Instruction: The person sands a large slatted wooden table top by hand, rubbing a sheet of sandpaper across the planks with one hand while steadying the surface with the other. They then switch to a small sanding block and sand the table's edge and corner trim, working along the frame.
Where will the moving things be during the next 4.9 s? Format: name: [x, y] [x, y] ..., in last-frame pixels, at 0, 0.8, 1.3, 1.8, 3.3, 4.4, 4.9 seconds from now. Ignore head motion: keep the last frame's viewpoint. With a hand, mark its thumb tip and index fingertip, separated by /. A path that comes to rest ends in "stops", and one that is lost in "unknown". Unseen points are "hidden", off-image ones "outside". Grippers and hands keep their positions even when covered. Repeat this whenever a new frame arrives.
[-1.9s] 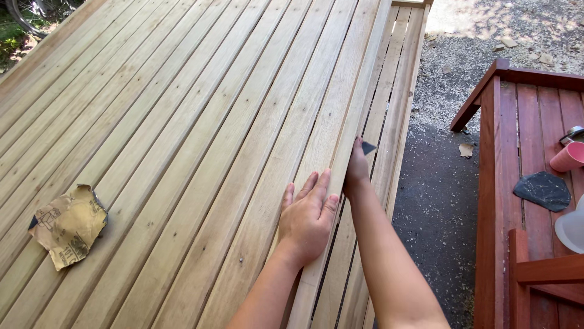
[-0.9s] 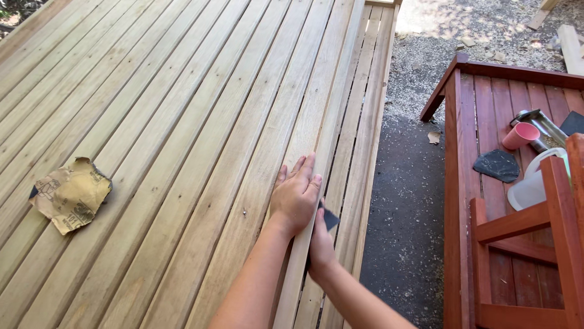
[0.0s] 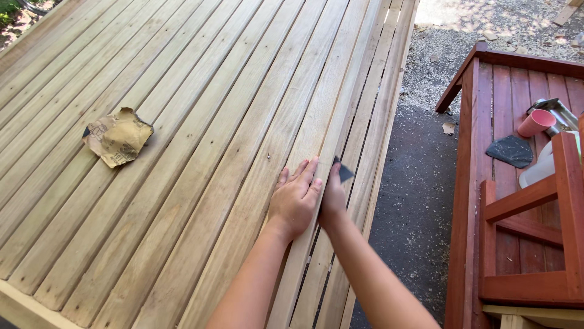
sandpaper sheet with dark gray grit and tan backing: [342, 173] [326, 261] [327, 269] [337, 237] [340, 213] [339, 208] [350, 166]
left hand: [317, 180]/[314, 158] [307, 205]/[313, 188] [300, 229]/[311, 210] [307, 233]/[309, 207] [321, 201]/[314, 175] [327, 171]/[321, 149] [327, 171]/[322, 147]
right hand: [337, 164]/[309, 161] [316, 255]/[325, 226] [315, 264]/[327, 229] [327, 233]/[325, 208] [332, 205]/[332, 183] [332, 201]/[328, 181] [347, 155]/[325, 153]

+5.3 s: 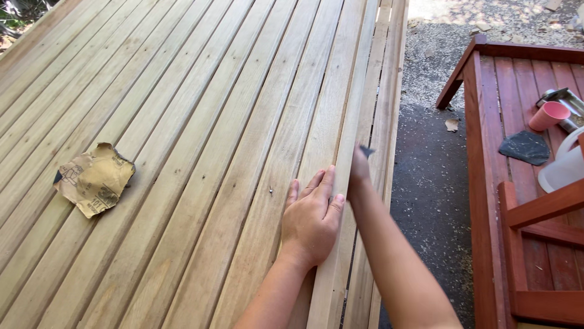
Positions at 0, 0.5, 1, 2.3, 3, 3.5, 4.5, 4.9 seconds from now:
sandpaper sheet with dark gray grit and tan backing: [365, 153] [349, 246] [347, 257] [337, 298] [340, 283] [342, 293] [340, 306] [346, 276]
left hand: [339, 196]/[328, 168] [341, 186]/[330, 158] [335, 224]/[322, 191] [320, 294]/[307, 250] [322, 297]/[308, 251] [324, 296]/[310, 250] [310, 288]/[313, 251] [309, 285]/[312, 250]
right hand: [355, 136]/[331, 141] [341, 230]/[317, 221] [339, 250]/[314, 237] [331, 288]/[304, 278] [331, 267]/[299, 258] [330, 281]/[300, 271] [335, 305]/[309, 283] [342, 273]/[324, 250]

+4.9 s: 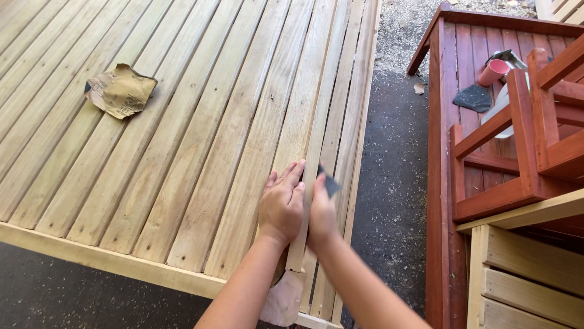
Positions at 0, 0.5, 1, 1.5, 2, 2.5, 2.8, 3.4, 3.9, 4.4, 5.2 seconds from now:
sandpaper sheet with dark gray grit and tan backing: [328, 185] [325, 189] [323, 183] [326, 177] [336, 132] [334, 143] [326, 185] [337, 183] [318, 198] [335, 220] [335, 172]
left hand: [300, 183]/[301, 161] [299, 184]/[301, 162] [296, 182]/[298, 161] [298, 183]/[299, 160] [300, 184]/[300, 162] [298, 181]/[300, 164] [300, 177]/[301, 161] [311, 178]/[310, 159] [288, 201]/[292, 175] [271, 188]/[265, 159] [282, 177]/[274, 148]
right hand: [324, 180]/[309, 168] [319, 177]/[314, 162] [317, 170]/[290, 162] [323, 167]/[310, 151] [328, 121]/[308, 119] [329, 136]/[311, 128] [319, 173]/[297, 169] [333, 181]/[306, 177] [290, 193]/[306, 166] [292, 227]/[301, 195] [308, 172]/[325, 143]

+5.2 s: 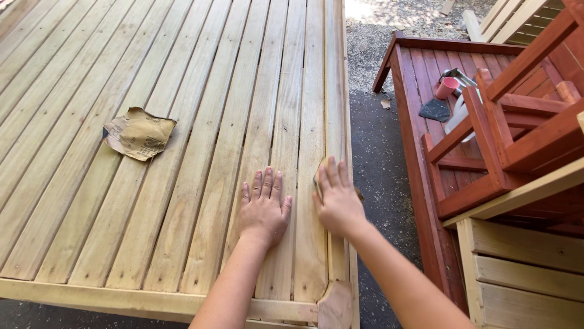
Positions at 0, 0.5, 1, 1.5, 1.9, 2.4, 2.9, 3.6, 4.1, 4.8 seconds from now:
sandpaper sheet with dark gray grit and tan backing: [336, 187] [332, 123] [339, 165] [357, 255] [363, 251] [384, 321] outside outside outside outside
left hand: [288, 197]/[277, 171] [287, 175]/[275, 151] [301, 166]/[289, 142] [312, 204]/[307, 176] [304, 214]/[303, 184] [316, 226]/[315, 195] [322, 249]/[326, 214] [321, 256]/[325, 219] [324, 256]/[329, 218] [326, 255]/[330, 216]
right hand: [312, 190]/[323, 163] [310, 113]/[321, 93] [321, 161]/[330, 139] [337, 260]/[342, 230] [334, 253]/[345, 220] [347, 291]/[370, 265] [358, 301]/[393, 286] [373, 300]/[407, 289] [356, 304]/[386, 279] outside/[387, 306]

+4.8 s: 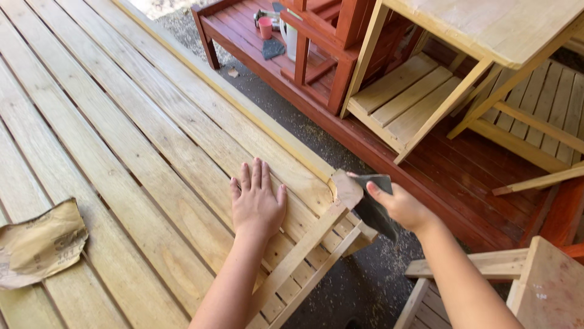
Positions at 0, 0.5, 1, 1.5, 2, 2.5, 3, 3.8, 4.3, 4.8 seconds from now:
sandpaper sheet with dark gray grit and tan backing: [372, 203] [362, 192] [351, 177] [370, 200] [375, 208] [372, 188] [377, 198] [380, 190] [387, 200] [385, 211]
left hand: [282, 183]/[260, 159] [281, 181]/[258, 159] [281, 183]/[259, 160] [282, 181]/[260, 158] [285, 182]/[262, 159] [287, 183]/[265, 160] [287, 183]/[265, 160] [287, 182]/[277, 158] [349, 201]/[349, 192] [289, 155]/[280, 156]
right hand: [357, 177]/[340, 172] [353, 180]/[339, 173] [354, 183]/[343, 177] [352, 180]/[340, 171] [360, 184]/[347, 176] [359, 183]/[348, 174] [336, 192]/[342, 164] [379, 198]/[376, 199] [397, 184]/[384, 195] [394, 194]/[373, 200]

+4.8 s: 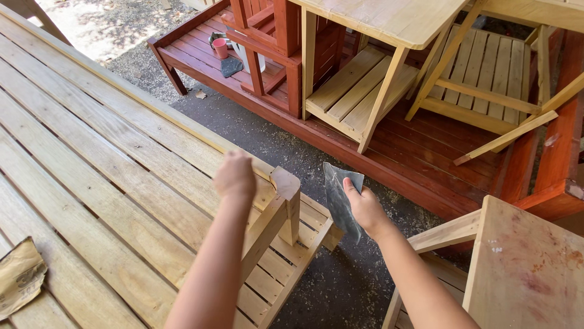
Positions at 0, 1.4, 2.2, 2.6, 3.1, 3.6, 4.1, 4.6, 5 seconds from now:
sandpaper sheet with dark gray grit and tan backing: [343, 196] [314, 207] [335, 184] [320, 203] [319, 193] [314, 204] [324, 177] [332, 188] [326, 189]
left hand: [248, 161]/[241, 163] [281, 195]/[267, 168] [283, 196]/[268, 170] [282, 195]/[267, 169] [281, 195]/[266, 169] [282, 195]/[266, 168] [281, 195]/[265, 169] [276, 196]/[260, 169] [273, 196]/[258, 169]
right hand: [347, 179]/[332, 188] [299, 189]/[323, 172] [337, 190]/[324, 204] [316, 205]/[327, 187] [311, 205]/[325, 188] [310, 200]/[324, 182] [325, 175]/[320, 184] [324, 178]/[319, 180] [318, 181]/[311, 181]

